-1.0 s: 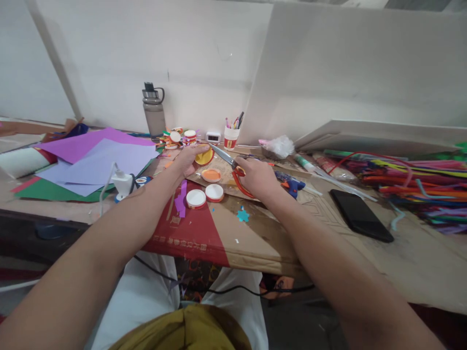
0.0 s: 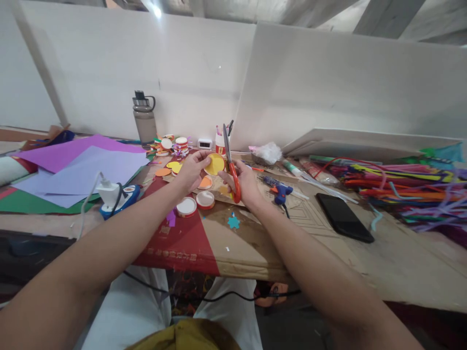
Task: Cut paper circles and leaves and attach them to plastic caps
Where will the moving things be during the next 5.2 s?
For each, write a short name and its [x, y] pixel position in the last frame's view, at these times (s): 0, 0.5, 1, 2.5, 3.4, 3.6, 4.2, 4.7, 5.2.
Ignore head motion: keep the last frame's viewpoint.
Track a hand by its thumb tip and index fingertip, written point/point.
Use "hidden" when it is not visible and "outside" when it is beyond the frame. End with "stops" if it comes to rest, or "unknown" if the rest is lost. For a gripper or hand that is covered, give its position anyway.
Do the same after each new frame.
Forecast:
scissors with red and yellow handles: [231, 167] [239, 165] [236, 169] [217, 170] stops
cap with yellow paper circle: [215, 164] [222, 165] [203, 165] [193, 158] [196, 159] [197, 162] [202, 166] [205, 163] [205, 163]
cap with orange paper circle: [205, 182] [205, 182] [205, 182] [205, 182] [220, 165] [222, 165] [213, 164] [209, 157] [211, 157]
left hand: [215, 158]/[212, 154] [219, 169]/[216, 162] [206, 159]/[205, 159] [193, 155]/[194, 152] [196, 165]/[198, 152] [198, 167]/[199, 155] [207, 166]/[213, 156] [205, 163]/[209, 152] [205, 162]/[208, 152]
right hand: [217, 171]/[222, 161] [234, 168]/[233, 153] [227, 171]/[228, 167] [205, 184]/[203, 181] [221, 156]/[223, 159] [221, 155]/[220, 156] [211, 168]/[210, 153] [213, 159]/[216, 151] [218, 155]/[216, 147]

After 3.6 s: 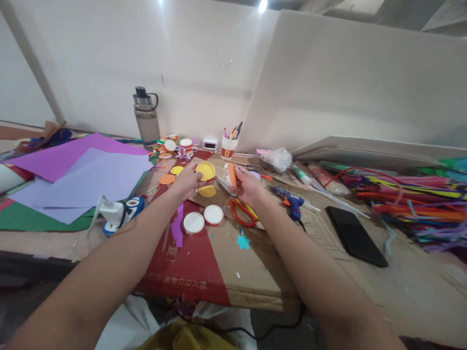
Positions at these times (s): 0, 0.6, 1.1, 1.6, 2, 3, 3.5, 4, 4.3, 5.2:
cap with yellow paper circle: [205, 172] [211, 177] [215, 175] [214, 175] [216, 176] [216, 171] [218, 173] [218, 170] stops
cap with orange paper circle: [231, 175] [222, 174] [219, 169] [221, 168] [224, 172] [220, 169] [221, 174] [221, 169] stops
left hand: [206, 177]/[207, 164] [216, 179]/[223, 167] [215, 176]/[218, 163] [215, 175]/[218, 162] [218, 170]/[223, 168] [214, 165]/[222, 157] [220, 165]/[221, 170] [219, 164]/[215, 168] [216, 163]/[214, 169] [223, 179]/[224, 159]
right hand: [231, 165]/[230, 167] [221, 182]/[220, 163] [224, 173]/[228, 164] [230, 169]/[228, 159] [230, 171]/[226, 165] [220, 174]/[222, 161] [221, 172]/[215, 167] [215, 179]/[216, 182] [223, 172]/[224, 166] [217, 178]/[221, 157]

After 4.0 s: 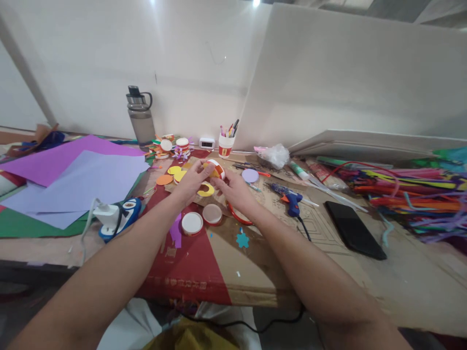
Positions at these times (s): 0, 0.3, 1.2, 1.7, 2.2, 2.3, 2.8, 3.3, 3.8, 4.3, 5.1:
cap with yellow paper circle: [215, 169] [217, 170] [216, 168] [216, 170] [218, 171] [218, 172] [205, 164] [213, 169] [212, 172] [198, 162] [202, 167]
cap with orange paper circle: [218, 168] [221, 165] [219, 168] [223, 170] [219, 164] [220, 165] [212, 159] [215, 162] [213, 166] [198, 153] [202, 159]
left hand: [216, 162]/[212, 167] [213, 162]/[211, 168] [220, 178]/[221, 158] [218, 180]/[220, 161] [223, 176]/[223, 171] [224, 176]/[224, 173] [208, 164]/[203, 161] [217, 175]/[211, 169] [219, 175]/[216, 170] [203, 159]/[197, 155] [206, 166]/[201, 160]
right hand: [211, 178]/[213, 181] [220, 171]/[221, 164] [214, 178]/[218, 156] [215, 179]/[214, 157] [215, 179]/[217, 158] [214, 181]/[214, 159] [213, 176]/[218, 160] [223, 172]/[220, 168] [221, 174]/[218, 172] [244, 163]/[242, 163] [248, 183]/[243, 174]

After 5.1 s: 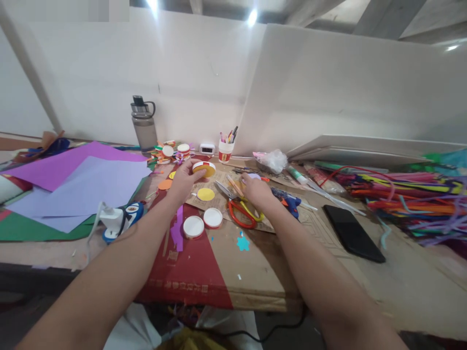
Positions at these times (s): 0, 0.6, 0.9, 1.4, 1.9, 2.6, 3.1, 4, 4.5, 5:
left hand: [207, 171]/[202, 165] [210, 171]/[207, 166] [210, 170]/[208, 166] [212, 170]/[209, 166] [213, 172]/[211, 167] [214, 173]/[211, 167] [215, 174]/[213, 168] [217, 177]/[216, 172] [215, 173]/[212, 169] [213, 173]/[211, 167]
right hand: [248, 187]/[243, 179] [243, 161]/[238, 165] [237, 164]/[236, 164] [237, 165]/[239, 166] [235, 166]/[237, 168] [238, 165]/[240, 168] [237, 166]/[239, 168] [233, 169]/[234, 171] [244, 162]/[245, 163] [235, 190]/[240, 184]

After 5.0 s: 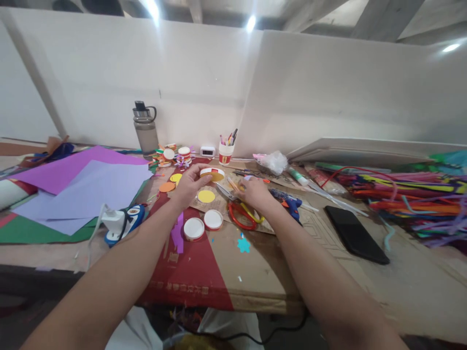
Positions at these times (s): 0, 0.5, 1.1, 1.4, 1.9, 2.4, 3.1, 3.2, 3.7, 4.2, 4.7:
scissors with red and yellow handles: [232, 199] [232, 199] [232, 199] [232, 199] [232, 199] [232, 199] [232, 199] [232, 199] [233, 203] [231, 182] [223, 191]
cap with yellow paper circle: [212, 176] [215, 178] [218, 174] [222, 177] [213, 173] [208, 186] [211, 186] [211, 185] [194, 166] [197, 164] [194, 162]
cap with orange paper circle: [212, 170] [216, 172] [218, 167] [220, 172] [219, 176] [219, 177] [218, 188] [218, 188] [203, 203] stops
left hand: [213, 175]/[211, 169] [214, 177]/[211, 171] [213, 169]/[219, 169] [220, 175]/[224, 167] [210, 166]/[218, 161] [212, 193]/[213, 185] [212, 166]/[227, 178] [212, 166]/[227, 179] [183, 151]/[195, 157] [186, 152]/[195, 158] [176, 150]/[196, 153]
right hand: [236, 191]/[240, 186] [240, 171]/[232, 169] [218, 186]/[222, 165] [218, 187]/[223, 165] [217, 187]/[222, 163] [219, 191]/[220, 167] [223, 200]/[211, 176] [223, 200]/[211, 175] [235, 208]/[238, 204] [231, 194]/[225, 176] [218, 199]/[223, 203]

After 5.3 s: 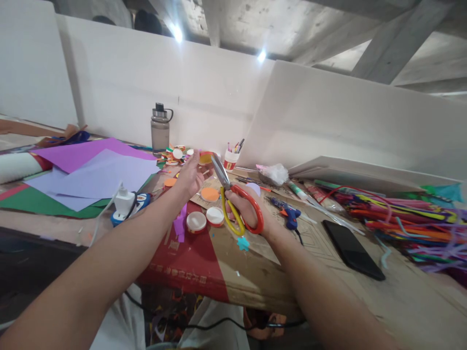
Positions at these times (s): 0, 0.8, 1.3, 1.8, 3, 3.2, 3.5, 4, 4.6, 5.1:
left hand: [197, 145]/[207, 153] [198, 146]/[208, 154] [198, 146]/[208, 154] [199, 146]/[208, 155] [207, 149]/[211, 155] stops

